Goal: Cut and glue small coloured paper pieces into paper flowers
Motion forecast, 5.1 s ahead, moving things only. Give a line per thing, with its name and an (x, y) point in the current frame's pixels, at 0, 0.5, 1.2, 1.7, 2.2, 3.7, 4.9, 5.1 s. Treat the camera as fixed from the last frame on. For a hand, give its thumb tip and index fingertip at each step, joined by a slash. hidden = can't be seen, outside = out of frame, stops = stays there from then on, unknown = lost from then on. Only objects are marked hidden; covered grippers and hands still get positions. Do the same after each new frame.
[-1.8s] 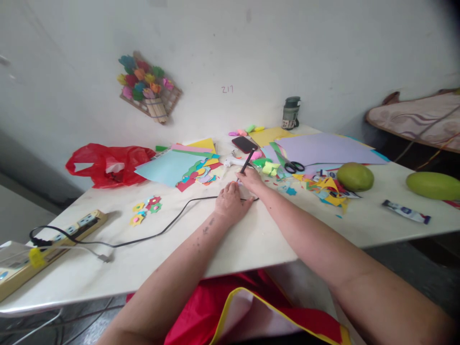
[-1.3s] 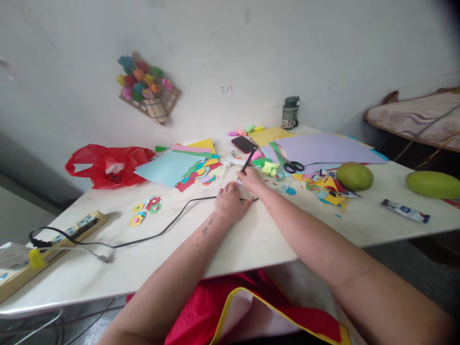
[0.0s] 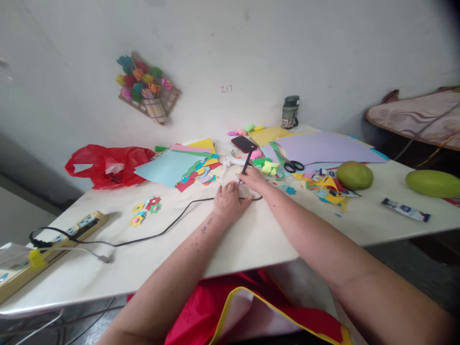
left hand: (251, 197)/(240, 186) (251, 197)/(239, 186) (251, 197)/(239, 186) (251, 197)/(239, 185) (251, 196)/(240, 186) (230, 192)/(227, 174) stops

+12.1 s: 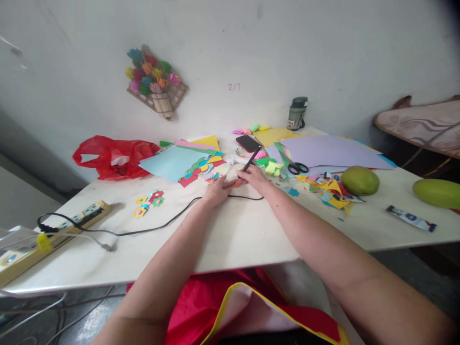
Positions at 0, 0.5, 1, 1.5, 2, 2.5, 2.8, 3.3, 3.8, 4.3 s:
right hand: (236, 172)/(237, 176) (232, 172)/(234, 176) (230, 175)/(232, 177) (229, 177)/(230, 179) (229, 177)/(230, 179) (230, 174)/(231, 177) (231, 173)/(232, 176) (237, 162)/(240, 169) (232, 170)/(234, 173) (231, 172)/(234, 176)

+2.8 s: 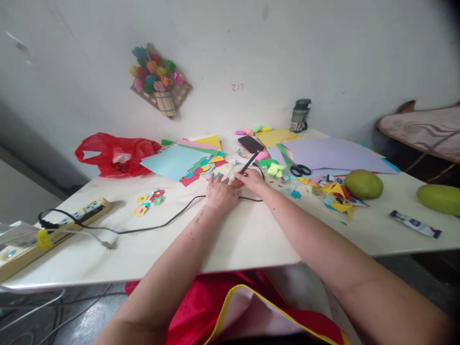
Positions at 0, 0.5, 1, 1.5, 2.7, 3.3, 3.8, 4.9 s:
black pen: (249, 163) (259, 159) (252, 161) (250, 162) (260, 160) (254, 171) (254, 173) (253, 176)
right hand: (233, 174)/(234, 176) (239, 163)/(242, 169) (234, 170)/(236, 173) (233, 173)/(236, 177) (240, 166)/(242, 170) (243, 172)/(240, 172) (244, 174)/(241, 173) (244, 183)/(241, 175)

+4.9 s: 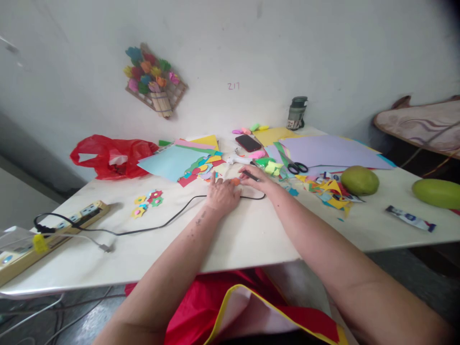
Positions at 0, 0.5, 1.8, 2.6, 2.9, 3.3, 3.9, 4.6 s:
right hand: (242, 182)/(239, 174) (242, 182)/(239, 174) (240, 182)/(237, 176) (240, 182)/(237, 176) (240, 181)/(238, 175) (241, 181)/(238, 175) (243, 179)/(238, 176) (238, 168)/(236, 167)

